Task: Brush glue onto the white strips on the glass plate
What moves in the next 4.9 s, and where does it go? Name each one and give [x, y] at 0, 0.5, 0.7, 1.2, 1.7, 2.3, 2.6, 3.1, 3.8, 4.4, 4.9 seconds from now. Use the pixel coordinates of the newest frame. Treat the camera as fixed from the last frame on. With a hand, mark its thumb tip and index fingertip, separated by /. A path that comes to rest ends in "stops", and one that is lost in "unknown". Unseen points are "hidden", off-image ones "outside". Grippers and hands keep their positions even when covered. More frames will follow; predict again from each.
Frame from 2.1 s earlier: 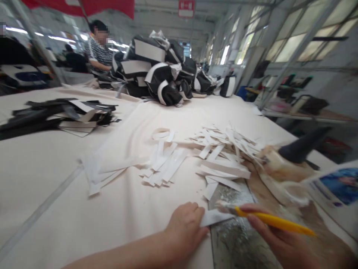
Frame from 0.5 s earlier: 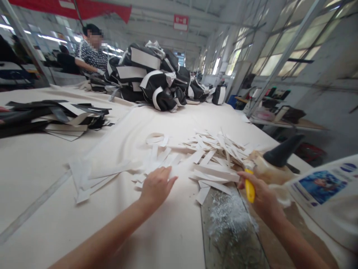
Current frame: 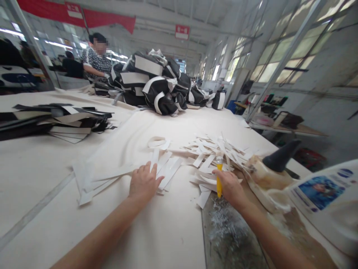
yellow-handled glue brush: [219, 179] [241, 234] [301, 231] [311, 200] [300, 205] [285, 210] [249, 206] [225, 210] [256, 212] [258, 207] [254, 202]
white strip: [154, 160] [166, 156] stops
white strip: [211, 177] [214, 226] [226, 226] [224, 220] [223, 219] [223, 220] [220, 220] [212, 210] [217, 214] [211, 220] [212, 221]
left hand: [163, 175]/[158, 166] [203, 234]/[204, 223] [200, 231]/[203, 229] [198, 224]/[203, 225] [200, 225]/[203, 228] [200, 225]/[202, 231] [200, 226]/[201, 231] [197, 219]/[207, 215] [198, 228]/[199, 217] [195, 229]/[195, 227] [195, 228]/[194, 227]
right hand: [224, 179]/[214, 173] [237, 237]/[225, 227] [281, 219]/[274, 204] [301, 193]/[300, 205] unknown

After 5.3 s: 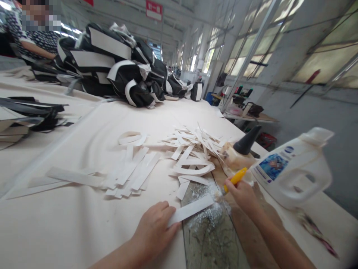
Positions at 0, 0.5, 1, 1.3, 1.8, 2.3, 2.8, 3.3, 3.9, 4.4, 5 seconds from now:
yellow-handled glue brush: [232, 183] [213, 167] [210, 165] [222, 173] [267, 187] [277, 179] [223, 198] [231, 185] [226, 186] [192, 203] [220, 195]
white strip: [191, 209] [141, 159] [137, 161] stops
white strip: hidden hidden [195, 178] [193, 186] [191, 206] [192, 205] [189, 209] [192, 206] [192, 205] [183, 202] [196, 203]
left hand: [174, 219]/[175, 216] [141, 172]/[135, 161] [166, 194]/[168, 184] [173, 203]/[172, 186] [173, 216]/[178, 204] [174, 217]/[178, 208] [175, 218]/[179, 209] [174, 218]/[178, 209] [174, 218]/[178, 208] [175, 214]/[185, 201] [177, 227]/[182, 211]
right hand: [223, 180]/[223, 185] [209, 166]/[208, 160] [209, 166]/[207, 160] [214, 174]/[212, 166] [257, 183]/[253, 179] [267, 175]/[264, 184] [215, 196]/[213, 198] [226, 182]/[226, 186] [220, 186]/[220, 189] [189, 205]/[180, 199] [208, 191]/[214, 182]

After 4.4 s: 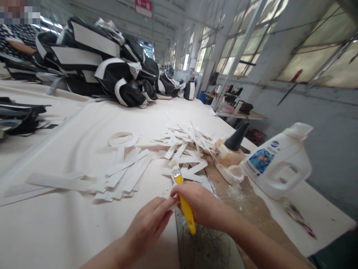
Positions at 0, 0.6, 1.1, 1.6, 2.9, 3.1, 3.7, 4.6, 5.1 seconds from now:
yellow-handled glue brush: [184, 200] [211, 191] [225, 188] [220, 183] [197, 179] [196, 174] [213, 193] [262, 170] [212, 192]
white strip: [176, 200] [189, 200] [190, 208] [187, 209] [154, 168] [155, 169] [131, 161] hidden hidden
white strip: [182, 174] [182, 174] [182, 174] [182, 174] [185, 173] [185, 171] [187, 197] [185, 202] [182, 207]
left hand: [168, 213]/[177, 199] [170, 225]/[175, 209] [169, 225]/[172, 222] [169, 225]/[171, 223] [145, 177]/[145, 171] [141, 178]/[143, 170] [160, 196]/[164, 184] [170, 216]/[172, 208] [172, 219]/[173, 212]
right hand: [181, 203]/[173, 198] [200, 188]/[206, 179] [215, 184]/[214, 174] [213, 180]/[213, 185] [195, 180]/[191, 175] [198, 177]/[190, 173] [207, 200]/[201, 189] [252, 166]/[253, 176] [205, 191]/[204, 192]

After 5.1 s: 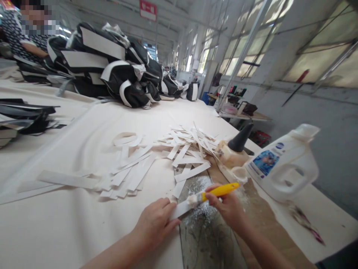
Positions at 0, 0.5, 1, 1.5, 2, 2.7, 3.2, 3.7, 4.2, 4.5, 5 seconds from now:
yellow-handled glue brush: [215, 193] [234, 177] [230, 176] [189, 187] [215, 188] [216, 176] [216, 173] [226, 171] [199, 171] [199, 173] [198, 174]
white strip: [185, 207] [190, 203] [191, 205] [179, 189] [192, 199] [187, 202] [186, 202] [188, 200] [148, 163] [147, 166] [147, 166]
white strip: [192, 173] [192, 173] [192, 173] [192, 173] [192, 173] [192, 173] [192, 173] [192, 173] [192, 173] [189, 173] [205, 172]
left hand: [175, 218]/[176, 212] [174, 219]/[174, 215] [173, 215]/[177, 209] [173, 208]/[173, 187] [172, 219]/[177, 213] [172, 219]/[174, 218] [172, 219]/[174, 219] [172, 215]/[175, 210] [144, 174]/[139, 164] [160, 190]/[161, 181] [164, 196]/[165, 185]
right hand: [208, 192]/[207, 193] [224, 175]/[225, 179] [221, 173]/[222, 178] [187, 188]/[179, 179] [206, 185]/[210, 178] [211, 174]/[211, 178] [210, 173]/[210, 177] [216, 169]/[216, 172] [200, 173]/[193, 172] [200, 176]/[193, 173] [198, 175]/[196, 176]

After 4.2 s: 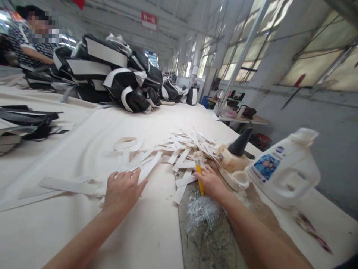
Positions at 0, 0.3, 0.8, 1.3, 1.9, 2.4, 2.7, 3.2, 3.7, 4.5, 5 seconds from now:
yellow-handled glue brush: [199, 176] [200, 178] [198, 179] [225, 178] [265, 176] [225, 195] [230, 185] [221, 188] [199, 196] [226, 189] [220, 181]
white strip: [189, 179] [189, 179] [187, 175] [194, 203] [197, 205] [194, 208] [197, 206] [196, 207] [188, 199] [196, 205] [191, 207]
left hand: [145, 179]/[140, 169] [161, 195]/[161, 186] [164, 202]/[165, 190] [176, 214]/[179, 208] [177, 215]/[181, 218] [178, 218]/[181, 221] [177, 220]/[181, 224] [177, 219]/[180, 224] [178, 208]/[185, 203] [176, 221]/[178, 218] [175, 221]/[176, 222]

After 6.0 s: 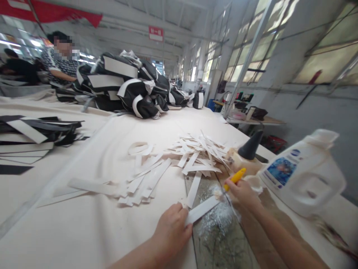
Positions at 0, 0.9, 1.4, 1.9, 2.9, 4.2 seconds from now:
yellow-handled glue brush: [232, 182] [194, 201] [244, 184] [254, 192] [280, 186] [239, 182]
white strip: [202, 209] [152, 161] [148, 165] stops
white strip: [194, 190] [197, 183] [210, 195] [202, 202] stops
left hand: [186, 223]/[187, 222] [164, 181]/[161, 175] [189, 212]/[192, 195] [188, 211]/[190, 208] [185, 213]/[187, 210] [184, 212]/[186, 208]
right hand: [226, 179]/[226, 185] [197, 200]/[191, 196] [231, 181]/[233, 177] [245, 186]/[241, 179] [266, 180]/[271, 191] [232, 178]/[231, 181]

